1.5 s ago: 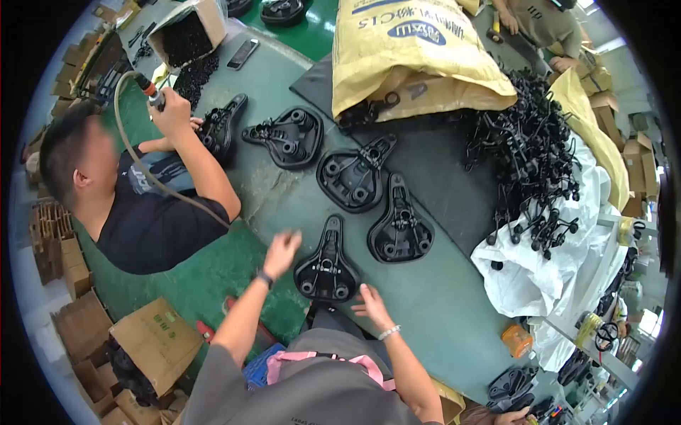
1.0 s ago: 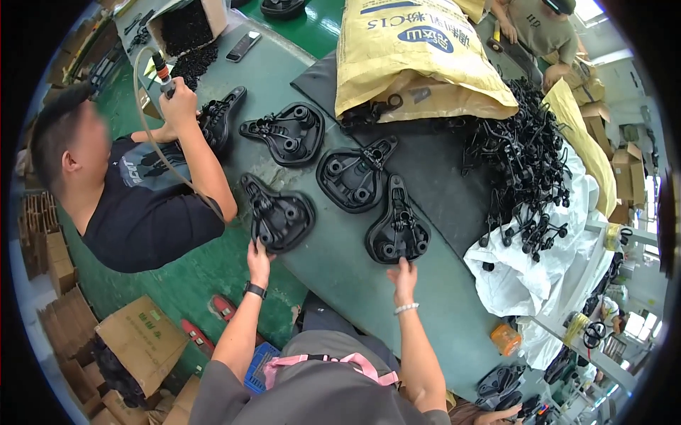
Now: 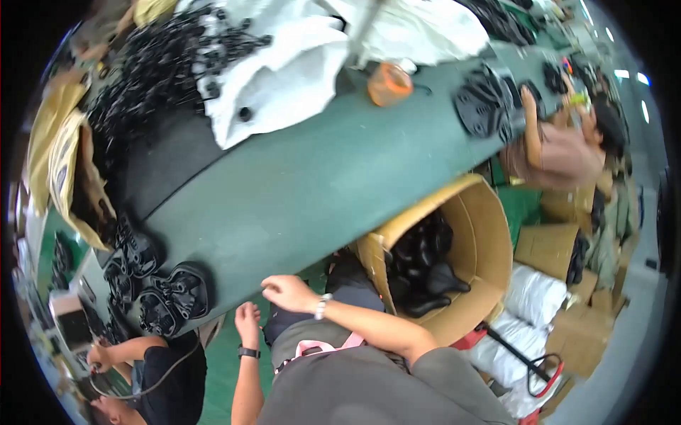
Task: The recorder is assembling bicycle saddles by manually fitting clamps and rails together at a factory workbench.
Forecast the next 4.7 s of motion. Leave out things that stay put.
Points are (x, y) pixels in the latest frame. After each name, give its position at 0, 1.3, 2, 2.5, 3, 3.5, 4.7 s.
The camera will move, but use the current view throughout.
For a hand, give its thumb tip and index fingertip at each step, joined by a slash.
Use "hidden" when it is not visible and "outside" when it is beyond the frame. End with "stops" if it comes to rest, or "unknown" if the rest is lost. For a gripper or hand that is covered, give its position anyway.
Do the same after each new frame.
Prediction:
black saddle shell: hidden (442, 243) (290, 241) (256, 251) stops
black saddle shell: hidden hidden hidden (470, 247) (323, 216) stops
black saddle shell: hidden hidden hidden hidden (449, 294) (424, 307) (394, 181)
left hand: (247, 304)/(249, 303) (433, 265)/(417, 248) (277, 253)/(266, 246) (315, 245)/(279, 224) (293, 255)/(264, 235) (272, 260)/(249, 240) (308, 254)/(279, 233)
right hand: (266, 292)/(265, 285) (426, 268)/(415, 262) (428, 257)/(419, 258) (463, 257)/(476, 263) (337, 271)/(338, 262) (414, 292)/(421, 291) (417, 180)/(423, 171)

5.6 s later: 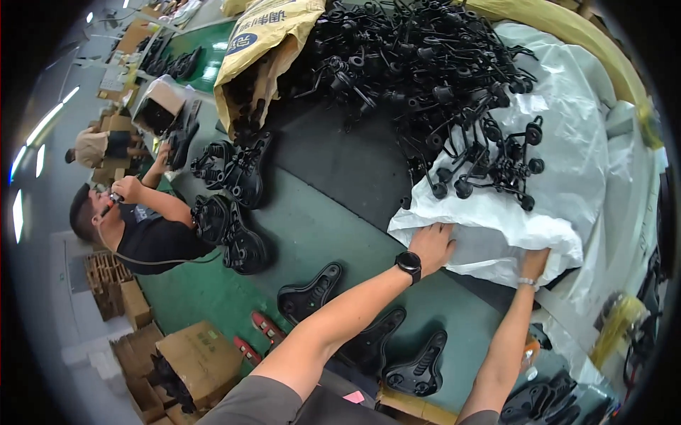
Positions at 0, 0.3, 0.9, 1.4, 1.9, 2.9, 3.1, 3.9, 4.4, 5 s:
white woven sack: (500, 207) (494, 212) (499, 210) (488, 205) (501, 221) stops
black coil spring: hidden hidden hidden hidden (383, 292) (389, 280) (389, 280) (389, 280) (393, 273) (280, 305)
black coil spring: hidden hidden hidden hidden (502, 257) (502, 257) (502, 257) (502, 257) (507, 254) (315, 331)
black coil spring: hidden hidden hidden hidden (479, 295) (479, 295) (486, 284) (366, 363) stops
black coil spring: hidden hidden hidden hidden (371, 304) (357, 340) (354, 347) (348, 347) (344, 347) hidden
black coil spring: hidden hidden hidden hidden (472, 305) (432, 380) (426, 389) stops
left hand: (453, 244)/(449, 225) (461, 217)/(448, 221) (455, 226)/(450, 218) (434, 267)/(431, 253) (365, 293)/(374, 303) (391, 358)/(393, 352) (359, 337)/(366, 336) (364, 356)/(369, 346) (393, 290)/(400, 281) (291, 310)/(286, 294)
right hand: (532, 238)/(540, 234) (534, 234)/(541, 229) (528, 232)/(538, 225) (515, 232)/(526, 223) (468, 306)/(484, 287) (440, 362)/(452, 358) (486, 275)/(503, 267) (367, 368)/(372, 365) (503, 251)/(523, 242) (322, 336)/(318, 324)

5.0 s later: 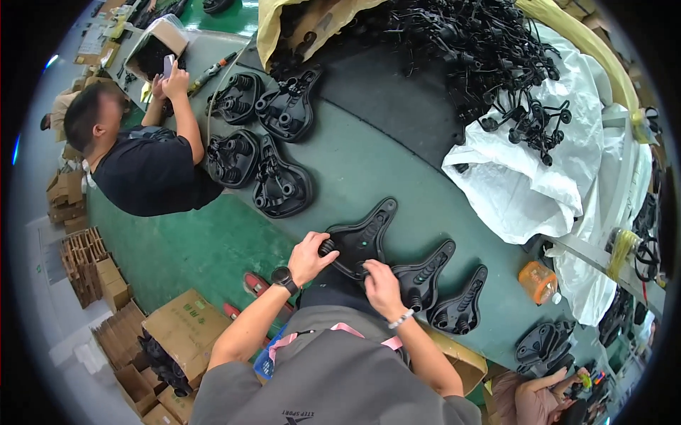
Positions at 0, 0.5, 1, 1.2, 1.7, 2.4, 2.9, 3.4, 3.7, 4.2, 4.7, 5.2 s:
black saddle shell: (359, 241) (359, 241) (359, 241) (359, 241) (359, 241) (359, 241) (358, 241) (368, 239) (369, 232) (364, 239) (255, 144) (254, 142)
black saddle shell: (421, 280) (421, 280) (421, 280) (421, 280) (421, 280) (421, 280) (421, 280) (421, 280) (421, 280) (421, 280) (403, 263) (374, 224)
black coil spring: (327, 248) hidden hidden hidden (338, 240) hidden hidden hidden hidden hidden hidden hidden
black saddle rail with clamp: hidden hidden hidden hidden hidden (405, 202) (376, 234) (374, 239) (371, 236) (365, 237) (248, 142) (250, 138)
black double-ring spacer: hidden hidden hidden hidden hidden (347, 212) (348, 258) hidden hidden hidden hidden hidden
left hand: (336, 253)/(327, 236) (350, 262)/(344, 255) (339, 267)/(338, 255) (326, 126)/(321, 118) (316, 54)/(314, 37) (331, 221)/(329, 215) (335, 258)/(345, 241) (357, 252)/(356, 218) (359, 249)/(356, 218) (360, 246)/(353, 214) (245, 144)/(247, 150) (273, 81)/(263, 77)
right hand: (371, 278)/(367, 264) (364, 274)/(364, 261) (364, 279)/(364, 261) (361, 277)/(363, 258) (450, 134)/(461, 133) (410, 229)/(419, 234) (380, 246)/(377, 261) (373, 250)/(395, 237) (374, 248)/(394, 237) (414, 245)/(441, 242) (419, 236)/(450, 235) (453, 126)/(465, 129)

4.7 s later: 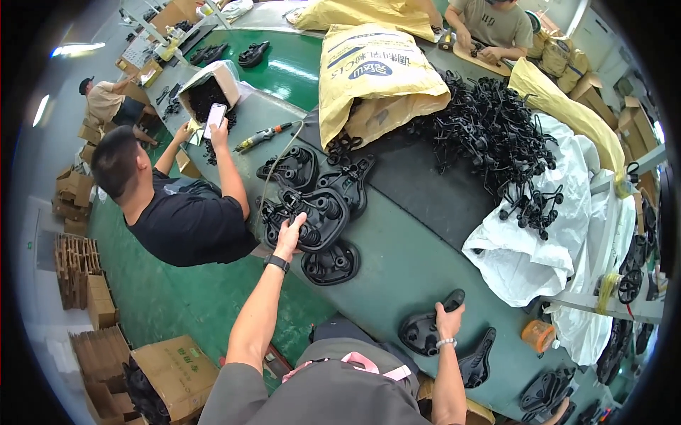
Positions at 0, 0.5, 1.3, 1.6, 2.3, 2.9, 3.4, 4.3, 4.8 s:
black saddle shell: (428, 327) (412, 293) (412, 293) (412, 293) (416, 302) (416, 304) (414, 302) (415, 296) (409, 304)
black saddle rail with clamp: hidden hidden (464, 260) (460, 288) (460, 288) (460, 290) (426, 298) (410, 300) (413, 300)
black double-ring spacer: hidden hidden (372, 215) (394, 309) (403, 323) (409, 323) (407, 324) hidden hidden
left hand: (303, 214)/(297, 219) (334, 163)/(323, 156) (365, 211)/(369, 205) (398, 298)/(401, 296) (392, 326)/(397, 310) (394, 326)/(402, 312) (392, 327)/(401, 311) (400, 323)/(396, 294) (411, 311)/(398, 281)
right hand: (439, 306)/(464, 304) (473, 214)/(482, 216) (471, 265)/(466, 271) (418, 308)/(430, 305) (419, 324)/(421, 320) (461, 305)/(469, 301) (439, 304)/(438, 319) (409, 315)/(429, 303) (438, 311)/(450, 305)

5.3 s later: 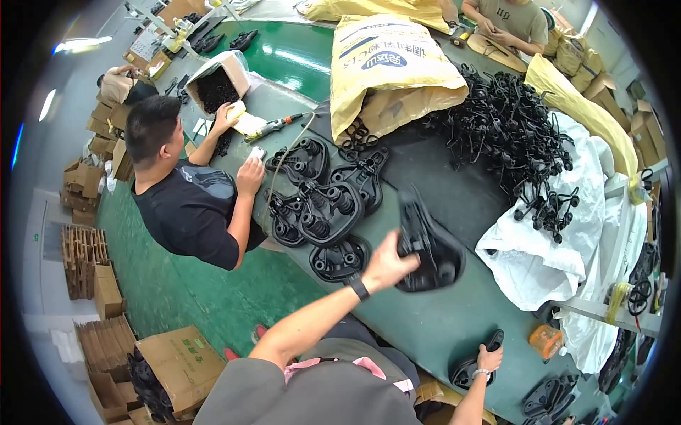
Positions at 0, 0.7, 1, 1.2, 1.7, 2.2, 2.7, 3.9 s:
black saddle shell: (428, 250) (336, 144) (345, 137) (388, 161) (408, 199) (416, 202) stops
black saddle shell: (473, 364) (429, 333) (417, 320) stops
black saddle rail with clamp: (415, 240) (332, 143) (340, 135) (384, 155) (409, 193) (415, 196) stops
left hand: (415, 259)/(403, 233) (327, 131)/(333, 146) (328, 128)/(334, 139) (373, 151)/(370, 155) (399, 185)/(392, 165) (413, 303)/(409, 278) (488, 293)/(488, 284) (377, 130)/(374, 128)
right hand: (482, 347)/(502, 348) (435, 315)/(453, 318) (420, 298)/(441, 302) (418, 299)/(439, 302) (415, 288)/(433, 296) (430, 348)/(434, 347) (467, 324)/(468, 324) (451, 334)/(465, 334)

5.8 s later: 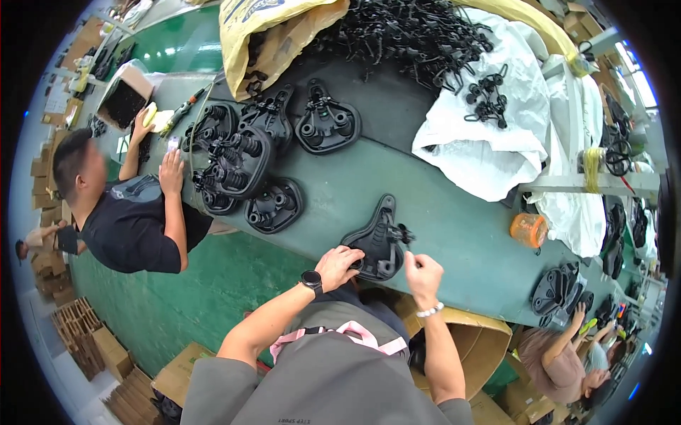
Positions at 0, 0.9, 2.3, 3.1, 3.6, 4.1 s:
black saddle shell: (376, 244) (375, 234) (331, 191) hidden hidden hidden
black saddle rail with clamp: (397, 234) (380, 235) (329, 187) hidden hidden hidden
black saddle shell: hidden hidden hidden (414, 325) (432, 338) (453, 352)
bunch of black saddles: hidden hidden hidden (407, 348) (404, 349) (440, 370)
left hand: (356, 272)/(362, 256) (369, 252)/(357, 225) (339, 271)/(335, 268) (398, 329)/(415, 327) (418, 345)/(428, 344) (434, 367)/(450, 360)
right hand: (409, 254)/(414, 263) (377, 250)/(395, 234) (393, 290)/(397, 286) (398, 341)/(391, 339) (398, 347)/(390, 341) (423, 373)/(419, 375)

